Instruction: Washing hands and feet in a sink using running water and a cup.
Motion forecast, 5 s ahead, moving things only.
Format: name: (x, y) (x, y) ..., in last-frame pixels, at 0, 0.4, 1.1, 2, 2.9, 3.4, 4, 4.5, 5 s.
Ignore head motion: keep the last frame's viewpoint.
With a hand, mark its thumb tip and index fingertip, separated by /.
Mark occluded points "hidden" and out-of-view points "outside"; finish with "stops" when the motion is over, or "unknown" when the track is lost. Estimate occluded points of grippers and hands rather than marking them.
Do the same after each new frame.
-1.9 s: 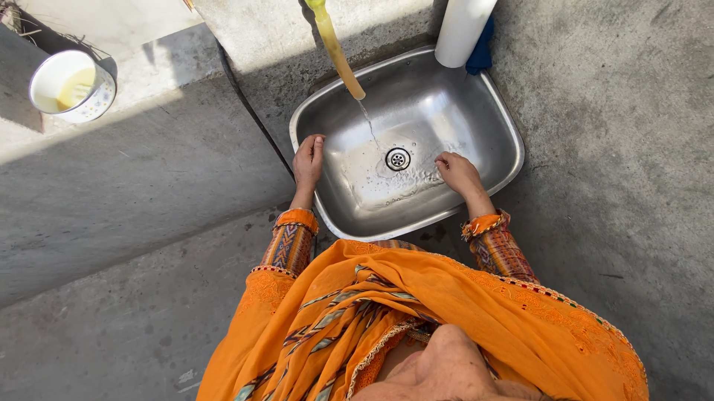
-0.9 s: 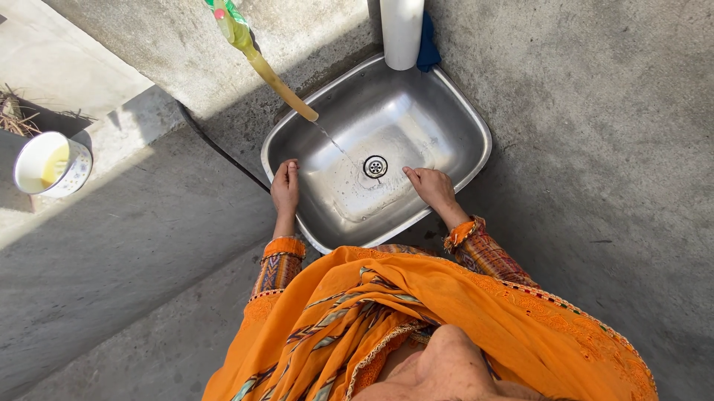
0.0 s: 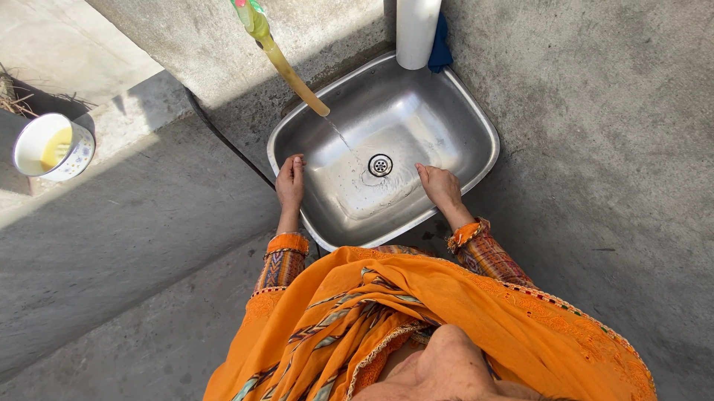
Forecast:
left hand: (297, 157)/(301, 155) (306, 152)/(308, 149) (308, 131)/(339, 132) (316, 128)/(346, 130) (310, 123)/(339, 111) (307, 124)/(335, 113) (309, 133)/(342, 121) (309, 132)/(342, 119) (299, 131)/(331, 115)

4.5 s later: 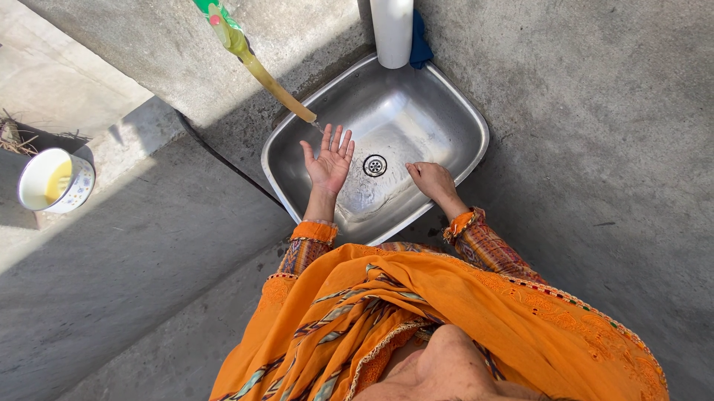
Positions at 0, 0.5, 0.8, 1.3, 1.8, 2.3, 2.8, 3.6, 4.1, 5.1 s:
left hand: (300, 140)/(331, 123) (289, 140)/(320, 121) (285, 139)/(314, 119) (275, 136)/(303, 113) (283, 135)/(312, 116) (308, 138)/(339, 122) (293, 138)/(321, 119) (276, 142)/(304, 118) (291, 143)/(318, 125) (298, 149)/(327, 130)

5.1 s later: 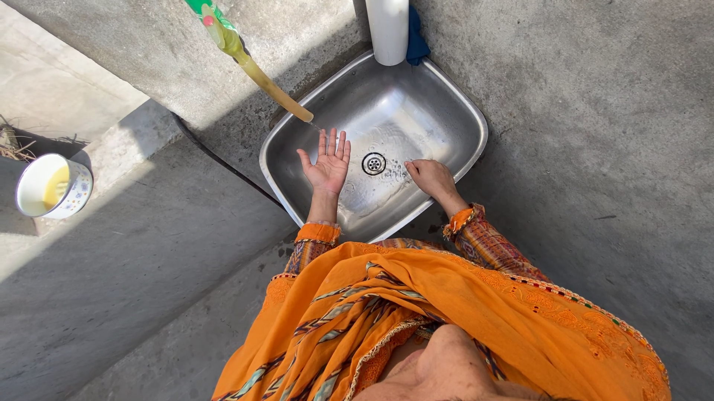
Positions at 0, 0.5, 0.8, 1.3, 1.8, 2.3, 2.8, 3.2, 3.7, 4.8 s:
left hand: (296, 147)/(324, 128) (285, 148)/(312, 126) (280, 147)/(307, 124) (289, 141)/(315, 122) (307, 141)/(336, 123) (292, 144)/(319, 125) (275, 141)/(301, 117) (308, 144)/(301, 134) (309, 178)/(301, 162) (316, 179)/(308, 167)
right hand: (405, 163)/(413, 176) (405, 163)/(414, 175) (406, 163)/(413, 176) (405, 163)/(414, 175) (405, 162)/(414, 175) (405, 162)/(415, 177) (405, 162)/(414, 176) (384, 163)/(386, 165) (326, 122)/(324, 126) (228, 36)/(238, 29)

